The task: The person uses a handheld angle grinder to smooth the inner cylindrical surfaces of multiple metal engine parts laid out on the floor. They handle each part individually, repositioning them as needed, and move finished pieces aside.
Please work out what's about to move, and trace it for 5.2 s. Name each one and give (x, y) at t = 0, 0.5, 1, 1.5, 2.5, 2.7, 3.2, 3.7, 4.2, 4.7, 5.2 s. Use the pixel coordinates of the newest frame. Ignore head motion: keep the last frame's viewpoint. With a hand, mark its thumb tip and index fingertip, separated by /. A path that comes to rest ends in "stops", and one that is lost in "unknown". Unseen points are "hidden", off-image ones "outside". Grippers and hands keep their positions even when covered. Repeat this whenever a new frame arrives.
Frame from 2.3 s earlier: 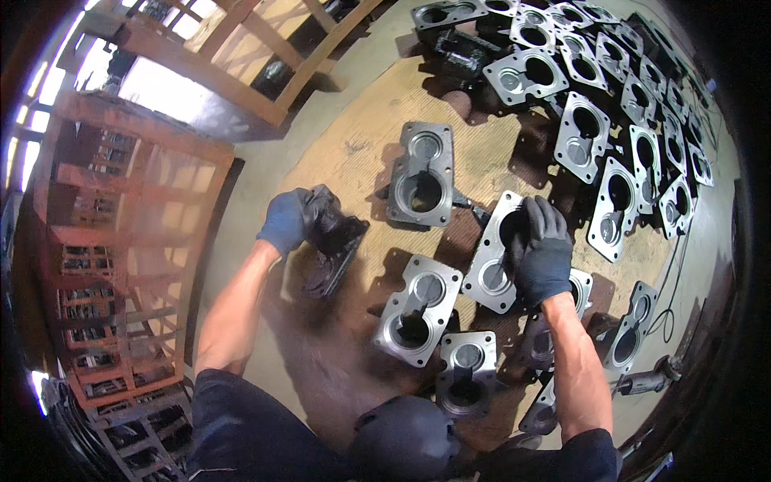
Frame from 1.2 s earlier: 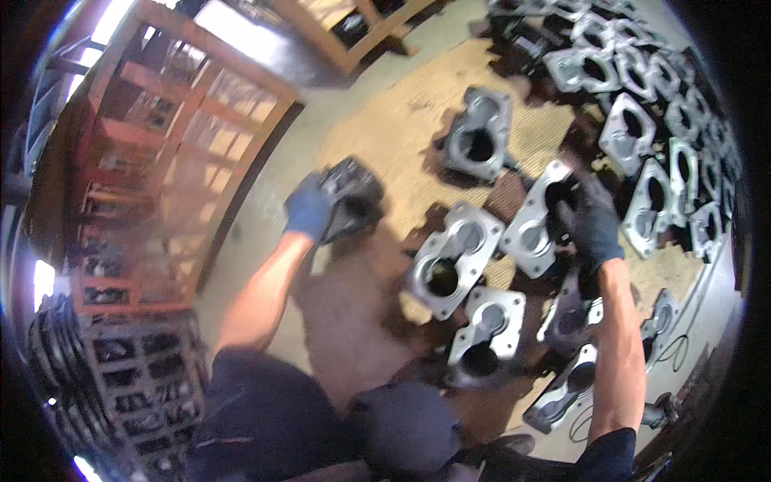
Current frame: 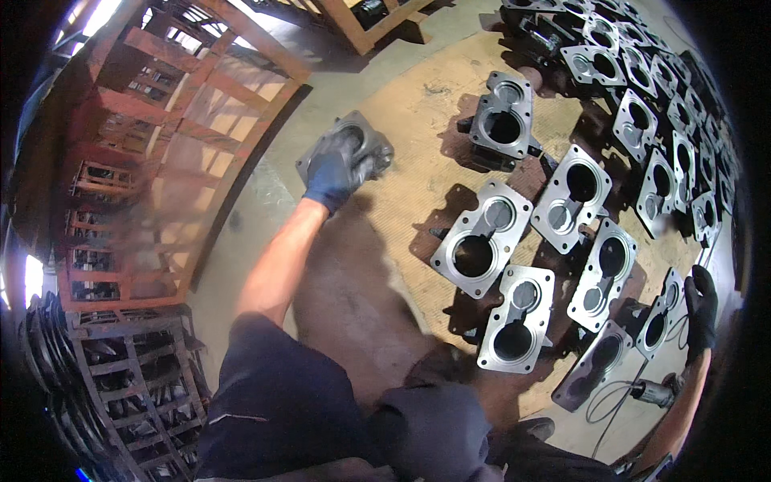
cast metal engine part with two bores: (347, 151) (374, 167) (442, 187) (434, 187) (419, 186) stops
corded angle grinder with red brush: (655, 392) (655, 392) (655, 392) (656, 388) (655, 442) (650, 417) (657, 405) (655, 396) (651, 395) (650, 384) (646, 378)
left hand: (367, 156)/(353, 136) (399, 146)/(392, 150) (445, 156)/(429, 152) (679, 289)/(688, 278) (601, 480)/(623, 447) (604, 461)/(619, 438) (611, 459)/(621, 446) (612, 463)/(626, 437) (616, 460)/(623, 453) (623, 449)/(634, 438) (624, 448)/(637, 429)
right hand: (690, 282)/(696, 267) (675, 355)/(682, 344) (650, 390)/(650, 387) (655, 380)/(649, 392) (650, 442)/(664, 435) (646, 425)/(662, 414) (657, 425)/(654, 406) (652, 409)/(659, 398) (635, 419)/(643, 407) (638, 406)/(647, 394) (635, 404)/(646, 388)

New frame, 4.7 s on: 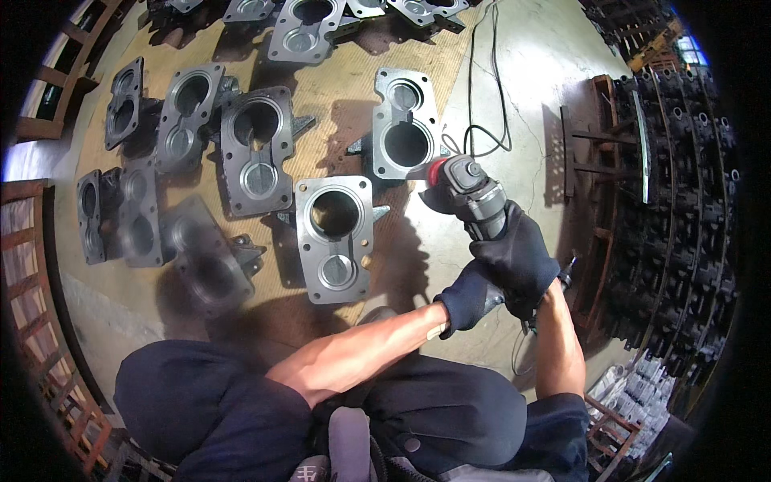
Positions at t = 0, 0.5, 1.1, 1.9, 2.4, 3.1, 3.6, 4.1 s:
corded angle grinder with red brush: (481, 206) (466, 203) (447, 195) (432, 170) (436, 143) (428, 114) (440, 117) (430, 101)
left hand: (517, 290)/(523, 270) (516, 289)/(517, 260) (504, 274)/(506, 247) (484, 240)/(493, 220) (502, 237)/(496, 214) (493, 190)/(492, 178) (502, 194)/(501, 176) (489, 170)/(496, 156)
right hand: (478, 241)/(487, 219) (467, 241)/(477, 214) (450, 234)/(458, 205) (438, 207)/(446, 183) (440, 182)/(449, 157) (434, 153)/(442, 132) (445, 150)/(451, 130) (434, 137)/(441, 119)

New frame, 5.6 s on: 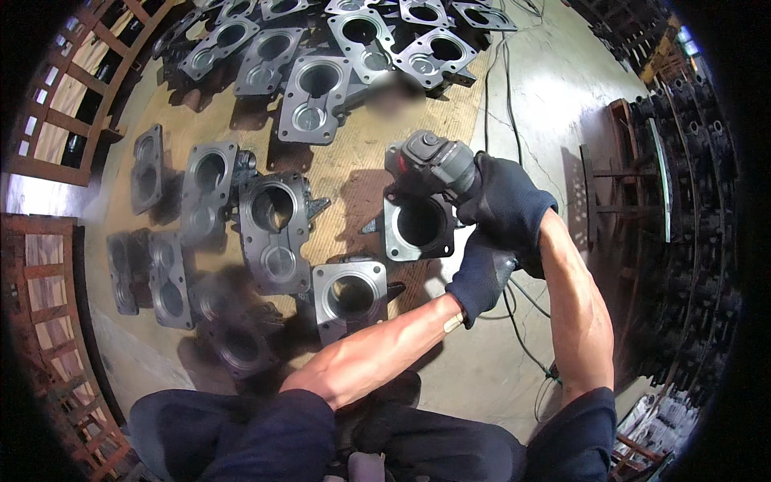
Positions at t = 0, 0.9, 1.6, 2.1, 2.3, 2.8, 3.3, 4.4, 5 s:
corded angle grinder with red brush: (453, 171) (456, 161) (444, 197) (496, 220) (486, 218) (492, 226) (493, 232) (478, 260) (463, 237)
left hand: (510, 235)/(523, 221) (512, 243)/(515, 231) (498, 258)/(506, 241) (540, 295)/(542, 271) (535, 295)/(535, 270) (537, 306)/(534, 278) (536, 315)/(537, 297) (517, 332)/(526, 310) (516, 302)/(524, 289)
right hand: (469, 214)/(472, 188) (462, 203)/(469, 182) (450, 241)/(459, 213) (496, 262)/(502, 237) (488, 257)/(492, 232) (490, 269)/(498, 241) (489, 274)/(497, 249) (474, 304)/(486, 275) (469, 282)/(474, 258)

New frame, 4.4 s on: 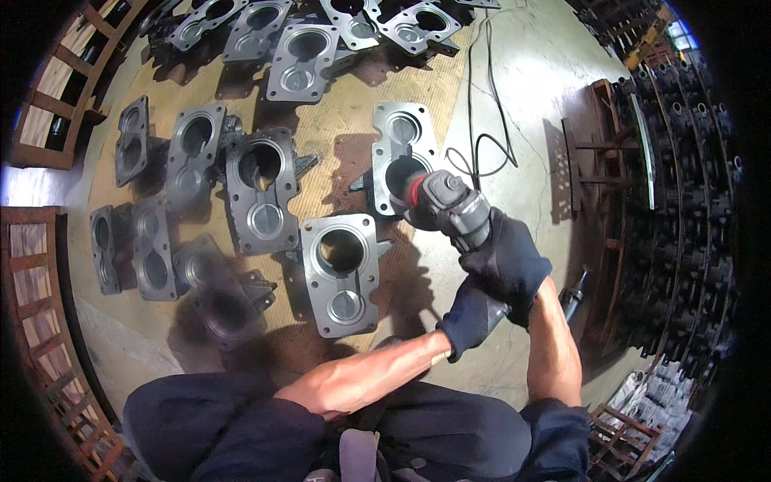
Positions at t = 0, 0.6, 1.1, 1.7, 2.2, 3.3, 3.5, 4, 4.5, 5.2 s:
corded angle grinder with red brush: (465, 216) (449, 193) (459, 176) (403, 227) (382, 273) (391, 312) (402, 325) (429, 285) (418, 328) (389, 241)
left hand: (509, 289)/(515, 267) (505, 258)/(512, 245) (508, 270)/(504, 248) (477, 291)/(482, 268) (459, 306)/(466, 297) (457, 367)/(465, 350) (471, 369)/(473, 352) (486, 330)/(489, 312) (474, 357)/(479, 340) (450, 291)/(460, 273)
right hand: (464, 256)/(474, 229) (458, 234)/(461, 212) (462, 228)/(460, 211) (414, 276)/(415, 240) (398, 317)/(403, 283) (395, 360)/(395, 324) (407, 368)/(406, 335) (434, 329)/(436, 297) (420, 368)/(423, 329) (398, 288)/(401, 251)

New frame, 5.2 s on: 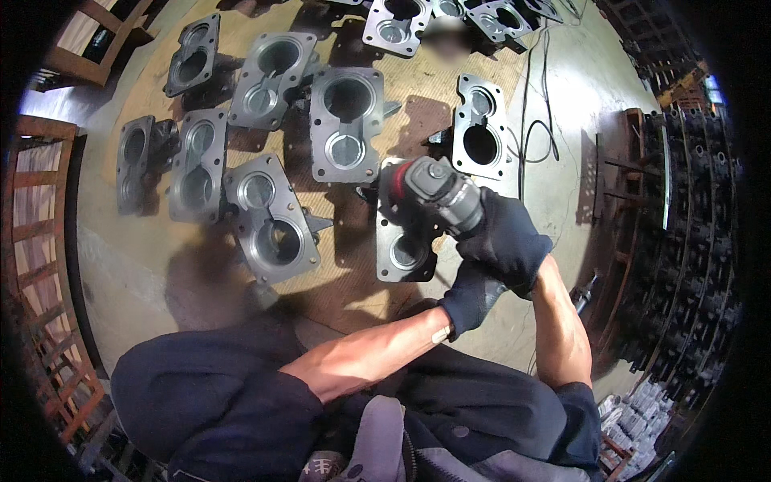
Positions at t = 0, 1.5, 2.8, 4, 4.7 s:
corded angle grinder with red brush: (453, 201) (406, 172) (399, 175) (405, 113) (379, 79)
left hand: (495, 260)/(504, 247) (488, 237)/(491, 213) (464, 228)/(469, 206) (481, 181)/(486, 166) (466, 153)/(467, 130)
right hand: (466, 241)/(469, 210) (409, 215)/(420, 182) (405, 207)/(407, 168) (407, 152)/(409, 117) (388, 116)/(394, 93)

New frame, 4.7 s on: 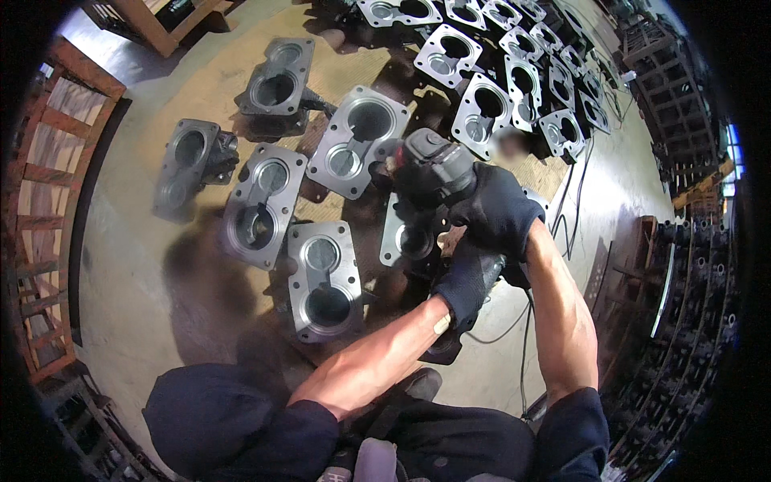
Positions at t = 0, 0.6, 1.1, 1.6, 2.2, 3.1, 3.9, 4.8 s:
corded angle grinder with red brush: (447, 172) (461, 182) (457, 202) (457, 198) (463, 196) (481, 190) (465, 175) (449, 172)
left hand: (504, 259)/(508, 237) (509, 265)/(511, 249) (500, 269)/(509, 258) (503, 274)/(509, 261) (503, 268)/(508, 254) (528, 260)/(536, 248) (513, 249)/(518, 234) (503, 255)/(504, 236)
right hand: (452, 217)/(458, 191) (465, 224)/(471, 201) (460, 246)/(469, 217) (465, 242)/(475, 215) (463, 241)/(471, 212) (482, 228)/(490, 204) (464, 215)/(467, 190) (454, 217)/(459, 190)

